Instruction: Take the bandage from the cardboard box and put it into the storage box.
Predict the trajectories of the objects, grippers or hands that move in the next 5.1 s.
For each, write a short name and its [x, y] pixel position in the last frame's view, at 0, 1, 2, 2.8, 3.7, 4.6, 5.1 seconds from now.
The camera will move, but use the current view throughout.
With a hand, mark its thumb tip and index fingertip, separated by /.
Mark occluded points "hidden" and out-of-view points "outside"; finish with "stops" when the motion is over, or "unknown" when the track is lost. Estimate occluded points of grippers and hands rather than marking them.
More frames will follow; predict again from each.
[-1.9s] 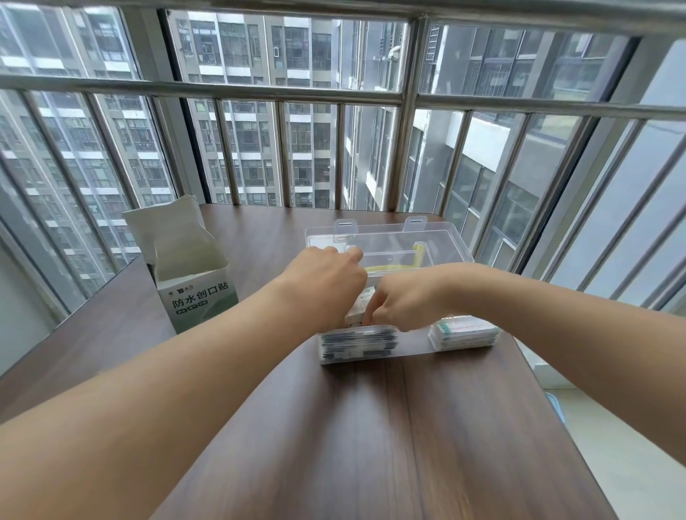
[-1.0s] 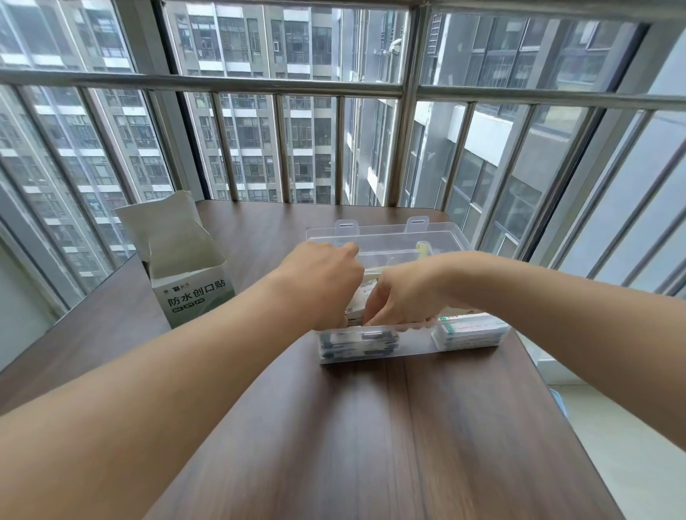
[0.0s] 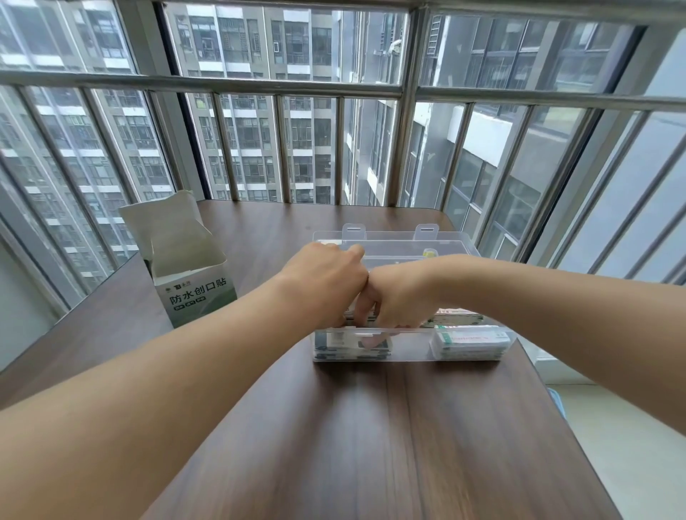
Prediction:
green and white cardboard bandage box: [192, 285] [192, 285] [192, 285] [192, 285] [192, 285] [195, 296] [206, 298]
left hand: [347, 311]/[348, 287] [349, 313]/[342, 293] [338, 293]/[346, 289] [353, 290]/[348, 287] [228, 176]/[226, 159] [221, 335]/[188, 270] [220, 335]/[191, 275]
right hand: [358, 345]/[360, 334] [385, 320]/[393, 315] [377, 301]/[385, 313] [385, 306]/[383, 313] [295, 228]/[292, 228] [188, 308]/[210, 306] [174, 292]/[202, 296]

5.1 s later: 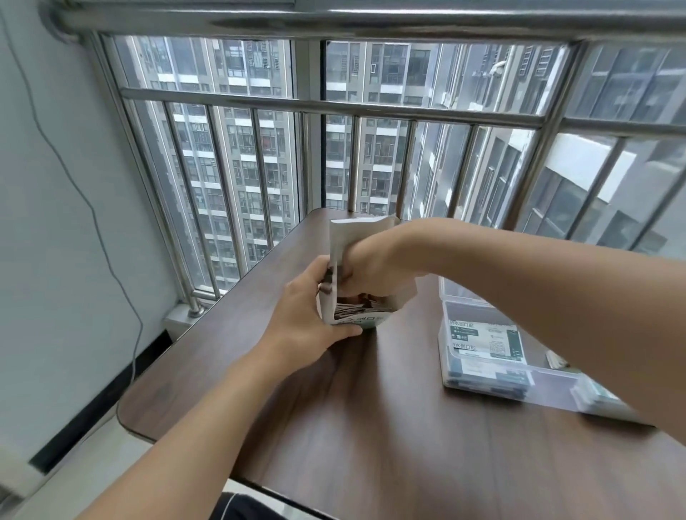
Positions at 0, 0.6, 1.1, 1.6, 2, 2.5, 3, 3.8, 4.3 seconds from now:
stack of narrow white bandages with red print: hidden [355, 250] [461, 259] [558, 265] [572, 290] [586, 284] [639, 303] [607, 329] [617, 335]
left hand: [363, 333]/[349, 276] [356, 324]/[336, 270] [352, 261]/[319, 203] [584, 185]/[561, 212] [604, 277]/[588, 274] [601, 265]/[617, 273] [679, 290]/outside [607, 331]/[639, 349] [595, 310]/[585, 304]
right hand: [336, 288]/[351, 296] [359, 255]/[349, 265] [459, 262]/[428, 255] [542, 214]/[530, 240] [583, 217]/[540, 283] [609, 343]/[563, 219] [623, 341]/[587, 268] [609, 353]/[595, 334] [629, 362]/[636, 340]

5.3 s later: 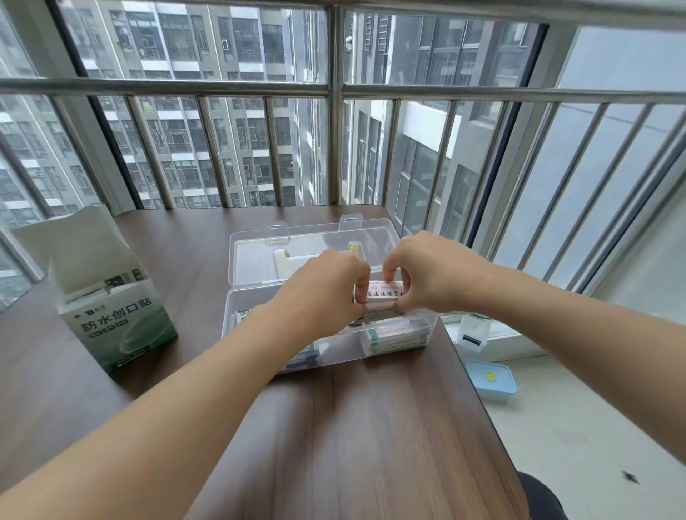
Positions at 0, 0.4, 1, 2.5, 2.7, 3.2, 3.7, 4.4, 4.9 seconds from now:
green and white cardboard bandage box: [115, 313] [115, 313] [115, 313] [108, 308] [76, 305] [99, 300] [121, 295] [144, 285] [131, 303]
left hand: [362, 304]/[363, 298] [355, 306]/[357, 303] [349, 312]/[354, 307] [134, 349]/[99, 273] [120, 339]/[66, 273] [131, 344]/[85, 275] [162, 332]/[125, 272] [173, 332]/[142, 262] [162, 343]/[124, 281]
right hand: [390, 307]/[383, 282] [388, 301]/[386, 273] [379, 307]/[373, 287] [102, 318]/[98, 301] [87, 310]/[73, 299] [94, 304]/[85, 310] [140, 305]/[131, 297] [155, 303]/[165, 307] [119, 331]/[138, 329]

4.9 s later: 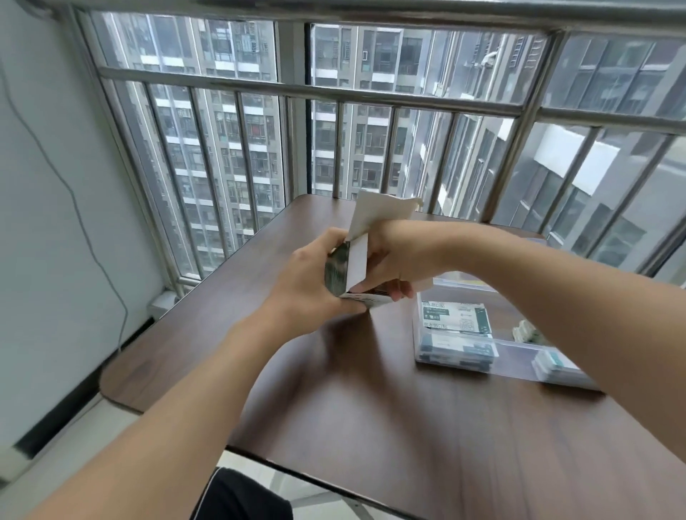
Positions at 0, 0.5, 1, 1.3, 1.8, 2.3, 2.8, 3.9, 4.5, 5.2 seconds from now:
green and white cardboard bandage box: [359, 269] [346, 277] [328, 274] stops
thin bunch of green and white bandages: hidden hidden [416, 229] [475, 248] [498, 290] [468, 321] [472, 318] [473, 322] [469, 328] [465, 335]
left hand: [370, 307]/[359, 251] [355, 310]/[337, 251] [313, 259]/[273, 215] [451, 213]/[459, 206] [483, 256]/[473, 248] [471, 308]/[459, 321] [468, 310]/[450, 325] [467, 311]/[452, 327] [444, 313]/[450, 319] [424, 271]/[449, 243]
right hand: [352, 288]/[369, 290] [333, 266]/[346, 273] [437, 230]/[431, 238] [469, 241]/[458, 252] [511, 292]/[511, 298] [461, 329]/[473, 331] [479, 309]/[490, 315] [477, 322]/[502, 338] [459, 324]/[466, 337] [459, 270]/[456, 275]

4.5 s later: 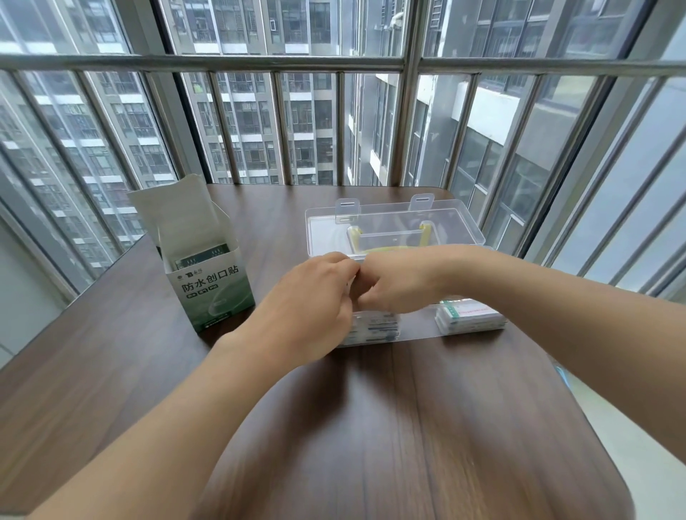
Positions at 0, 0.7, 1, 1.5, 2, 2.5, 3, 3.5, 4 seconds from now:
green and white cardboard bandage box: [208, 277] [208, 277] [208, 277] [173, 241] [198, 243] [216, 273] [209, 270] stops
thick bunch of green and white bandages: hidden hidden hidden hidden [216, 249] [231, 221] [297, 230] [330, 266] [348, 244]
left hand: [335, 294]/[345, 298] [299, 254]/[321, 218] [217, 284]/[125, 211] [195, 284]/[153, 218] [215, 296]/[183, 229] [230, 312]/[202, 252] [199, 278]/[161, 239] [371, 234]/[376, 275] [358, 185]/[395, 209]
right hand: [358, 301]/[369, 312] [342, 245]/[338, 251] [201, 232]/[175, 245] [224, 241]/[183, 227] [252, 232]/[245, 237] [258, 201]/[264, 205] [335, 231]/[328, 232] [342, 270]/[324, 205] [345, 303]/[328, 175]

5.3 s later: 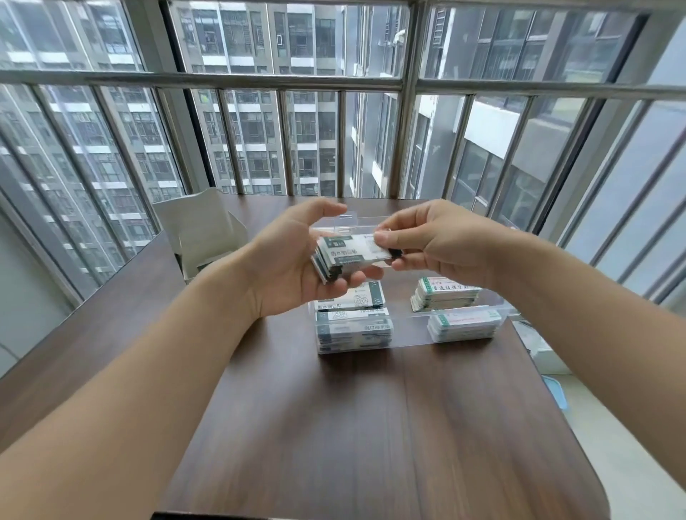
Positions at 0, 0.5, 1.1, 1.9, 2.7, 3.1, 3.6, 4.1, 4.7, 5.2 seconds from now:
green and white cardboard bandage box: [211, 261] [211, 261] [211, 261] [211, 261] [211, 261] [211, 261] [211, 261] [211, 261] [211, 261] [189, 265]
thick bunch of green and white bandages: [355, 254] [356, 300] [350, 312] [356, 308] [349, 308] [352, 305] [349, 305] [350, 306] [334, 304] hidden
left hand: [353, 215]/[377, 252] [362, 335]/[351, 271] [362, 338]/[352, 298] [370, 334]/[345, 307] [369, 324]/[355, 299] [362, 328]/[348, 320] [359, 326]/[344, 310] [358, 329]/[345, 313] [220, 274]/[130, 205] [219, 306]/[198, 242]
right hand: [378, 244]/[372, 247] [376, 291]/[377, 291] [358, 312]/[367, 303] [377, 290]/[372, 303] [350, 306]/[380, 321] [344, 300]/[376, 311] [352, 308]/[357, 307] [345, 287]/[368, 302] [236, 228]/[213, 231] [231, 268]/[221, 271]

